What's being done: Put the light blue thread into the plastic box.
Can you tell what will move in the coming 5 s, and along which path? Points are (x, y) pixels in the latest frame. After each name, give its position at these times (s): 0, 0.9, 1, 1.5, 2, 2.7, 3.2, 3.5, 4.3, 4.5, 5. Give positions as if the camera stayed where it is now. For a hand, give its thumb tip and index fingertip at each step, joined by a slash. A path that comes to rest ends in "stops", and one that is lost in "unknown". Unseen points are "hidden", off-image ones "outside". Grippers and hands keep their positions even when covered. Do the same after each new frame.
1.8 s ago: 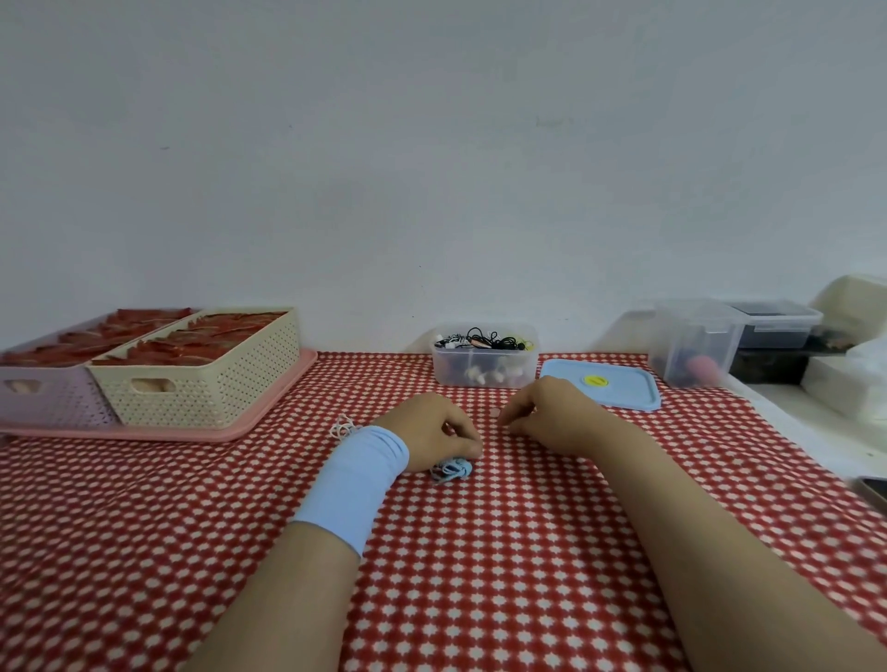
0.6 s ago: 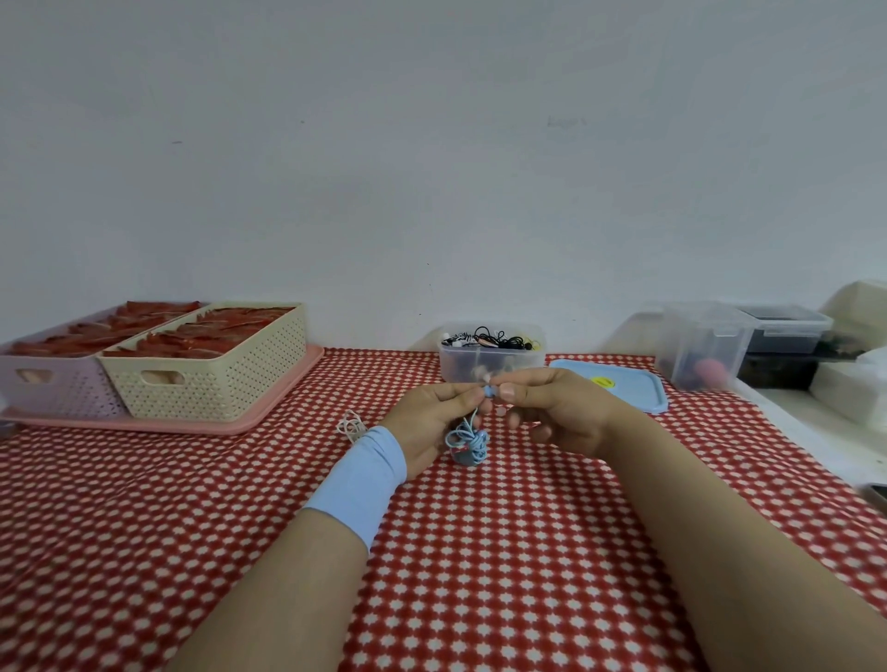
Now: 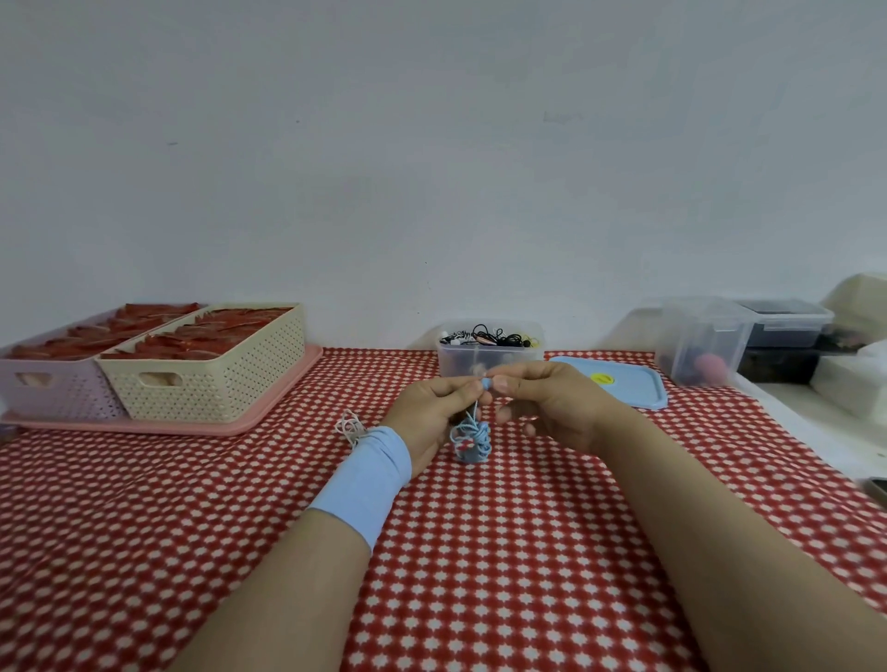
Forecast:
light blue earphone cord: (471, 439) (480, 443) (484, 440) (487, 440) (487, 440) (480, 446) (479, 435) (488, 432) (483, 432) (488, 430) (480, 420)
left hand: (480, 387)/(490, 384) (482, 395)/(492, 388) (479, 395)/(488, 388) (478, 396)/(483, 392) (480, 397)/(487, 393) (475, 400)/(483, 393) (468, 390)/(473, 367) (472, 405)/(466, 392) (453, 404)/(457, 385) (478, 422)/(472, 416) (468, 384)/(479, 383)
right hand: (491, 386)/(482, 383) (494, 392)/(487, 383) (494, 388)/(485, 384) (488, 394)/(486, 388) (494, 374)/(481, 385) (484, 386)/(480, 395) (520, 412)/(515, 403) (515, 402)/(512, 404) (494, 402)/(490, 404) (494, 402)/(491, 406) (496, 371)/(493, 373)

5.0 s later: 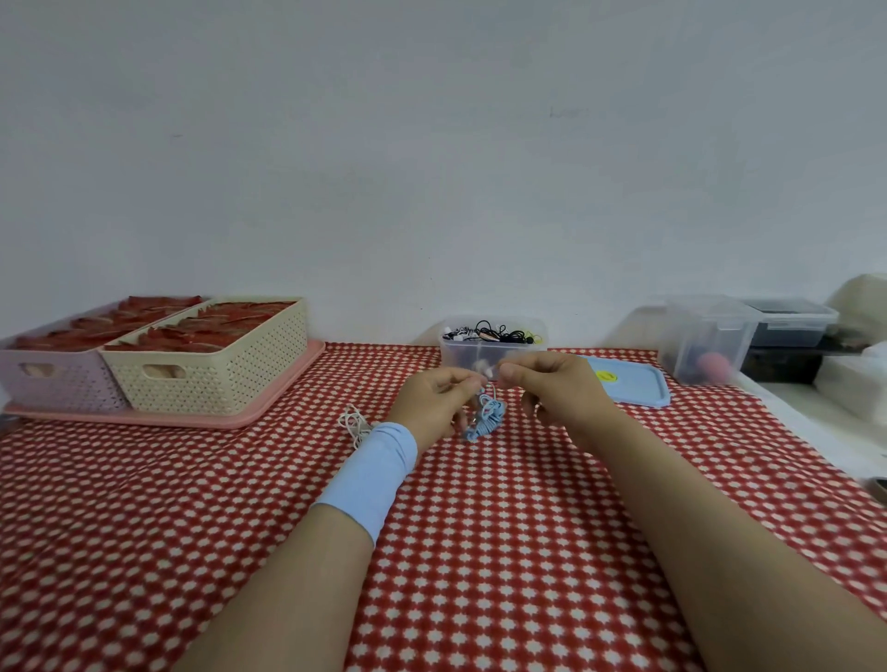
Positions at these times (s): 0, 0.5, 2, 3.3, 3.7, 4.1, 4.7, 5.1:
light blue earphone cord: (484, 416) (481, 424) (479, 428) (478, 428) (480, 433) (481, 434) (475, 430) (480, 424)
left hand: (472, 379)/(482, 379) (470, 365)/(484, 363) (477, 388)/(483, 386) (477, 391)/(482, 383) (485, 394)/(493, 397) (484, 395)/(494, 395) (471, 376)/(478, 374) (464, 378)/(462, 346)
right hand: (499, 367)/(497, 369) (499, 368)/(490, 364) (489, 383)/(481, 381) (492, 373)/(477, 380) (492, 392)/(481, 392) (489, 393)/(480, 394) (491, 367)/(482, 374) (490, 415)/(482, 413)

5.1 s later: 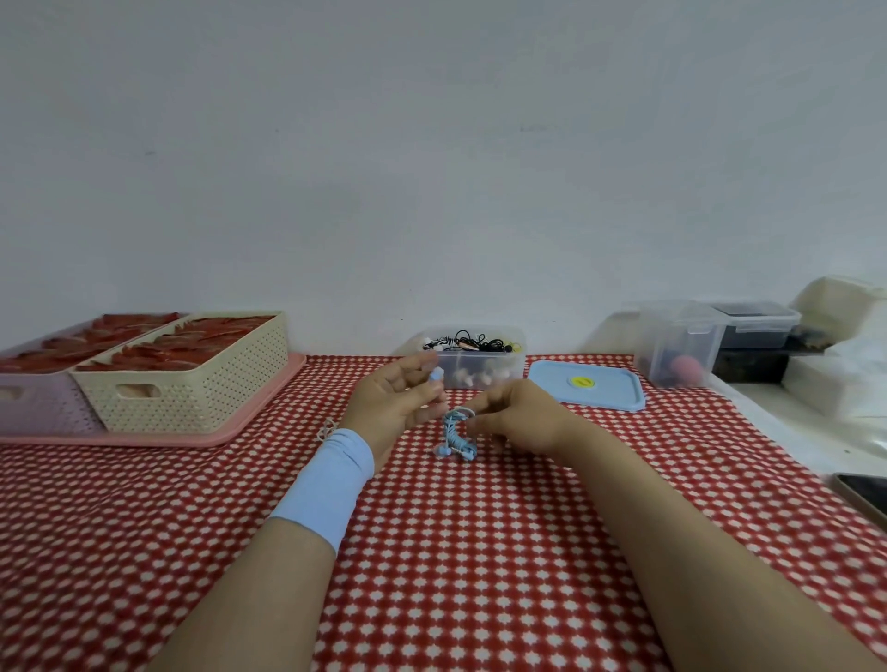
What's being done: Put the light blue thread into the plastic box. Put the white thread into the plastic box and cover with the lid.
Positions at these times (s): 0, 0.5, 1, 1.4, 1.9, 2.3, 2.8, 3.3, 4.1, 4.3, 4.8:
light blue earphone cord: (457, 434) (470, 436) (461, 427) (470, 424) (506, 308) (469, 324) (458, 332) (446, 342) stops
white earphone cord: (327, 431) (327, 431) (327, 431) (327, 431) (327, 431) (327, 431) (327, 431) (327, 431) (352, 449) (408, 407) (436, 433)
left hand: (441, 389)/(439, 358) (451, 404)/(447, 387) (445, 401)/(444, 376) (453, 411)/(458, 401) (466, 305)/(468, 300) (433, 323)/(438, 329) (448, 332)/(450, 319) (417, 329)/(423, 321) (347, 423)/(364, 409) (390, 389)/(403, 381) (412, 372)/(439, 372)
right hand: (467, 424)/(460, 423) (472, 418)/(466, 422) (454, 452)/(466, 440) (475, 441)/(466, 421) (513, 321)/(506, 308) (471, 327)/(470, 310) (481, 324)/(474, 326) (457, 320)/(437, 319) (391, 412)/(391, 402) (443, 386)/(444, 381) (498, 406)/(473, 396)

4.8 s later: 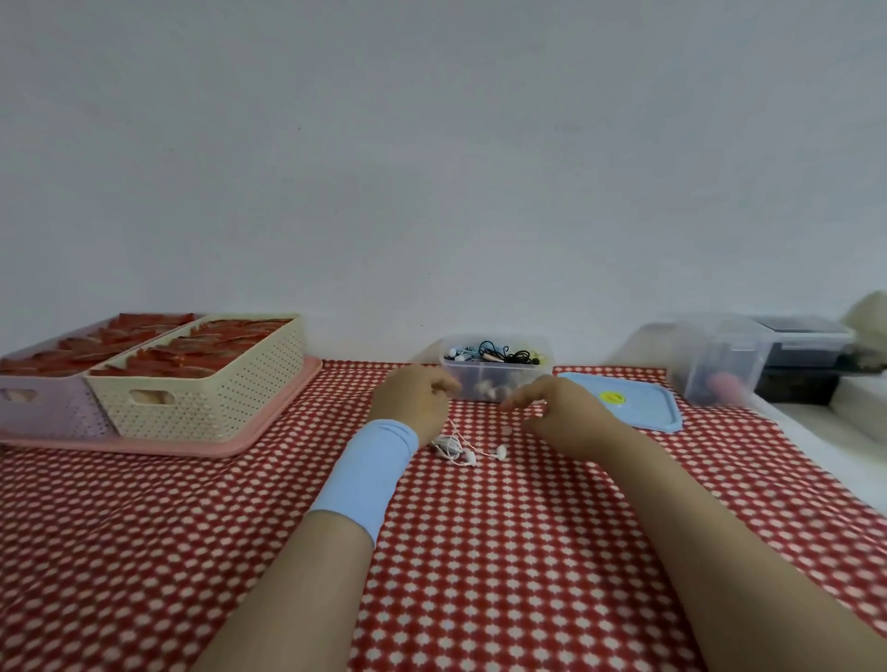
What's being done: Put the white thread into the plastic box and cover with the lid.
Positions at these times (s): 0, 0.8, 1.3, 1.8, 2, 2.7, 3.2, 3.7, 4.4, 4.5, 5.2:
left hand: (435, 385)/(463, 386) (472, 398)/(487, 402) (472, 391)/(484, 378) (485, 400)/(496, 396) (486, 405)/(498, 401) (487, 406)/(493, 399) (488, 410)/(492, 407) (492, 408)/(498, 409) (487, 408)/(487, 405) (489, 406)/(481, 402) (469, 422)/(460, 401)
right hand: (525, 424)/(499, 412) (505, 437)/(502, 436) (508, 388)/(498, 388) (500, 394)/(485, 392) (499, 396)/(482, 397) (501, 399)/(488, 399) (496, 415)/(492, 403) (505, 408)/(485, 407) (522, 380)/(513, 388) (545, 379)/(538, 388) (541, 429)/(537, 428)

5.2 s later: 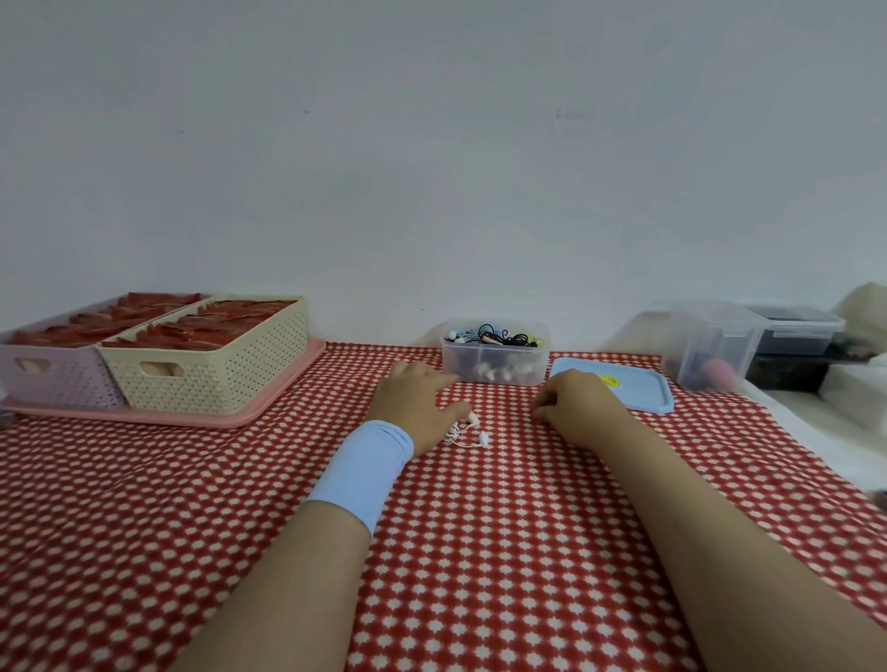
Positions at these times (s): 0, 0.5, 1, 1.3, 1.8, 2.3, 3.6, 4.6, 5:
white earphone cord: (464, 432) (481, 417) (469, 420) (470, 421) (469, 430) (480, 431) (480, 436) (495, 422) (505, 325)
left hand: (467, 398)/(459, 379) (491, 419)/(490, 415) (481, 375)/(491, 370) (484, 378)/(492, 373) (490, 390)/(497, 392) (487, 386)/(491, 382) (496, 392)/(497, 389) (476, 417)/(480, 417) (489, 323)/(492, 323)
right hand: (536, 408)/(532, 407) (499, 405)/(498, 404) (500, 376)/(486, 374) (499, 377)/(483, 377) (499, 391)/(486, 393) (493, 388)/(490, 385) (498, 392)/(485, 393) (490, 411)/(484, 413) (511, 343)/(514, 344)

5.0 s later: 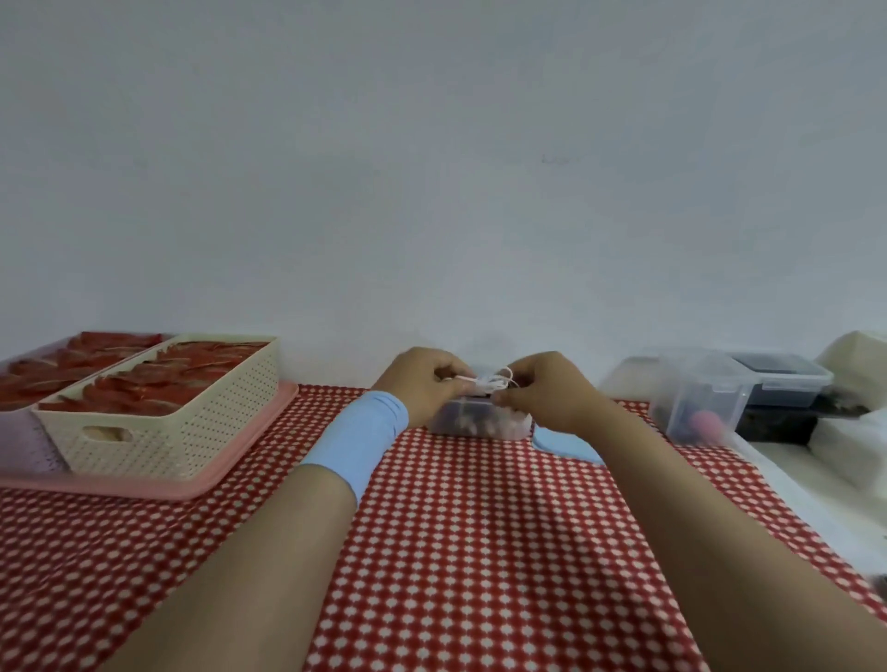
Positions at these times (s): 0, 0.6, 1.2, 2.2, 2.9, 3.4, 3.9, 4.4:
white earphone cord: (488, 382) (470, 372) hidden hidden hidden hidden hidden hidden
light blue lid with yellow sticker: (572, 441) (572, 441) (594, 431) (496, 346) (483, 373) stops
left hand: (471, 381)/(475, 379) (460, 347)/(458, 364) (544, 379)/(545, 360) (463, 348)/(474, 354) (455, 386)/(454, 383) (455, 376)/(447, 372) (451, 376)/(445, 356) (460, 374)/(437, 355)
right hand: (494, 401)/(497, 402) (500, 358)/(492, 354) (568, 444)/(573, 401) (511, 348)/(510, 339) (511, 380)/(504, 379) (500, 381)/(510, 361) (500, 382)/(512, 361) (490, 374)/(517, 350)

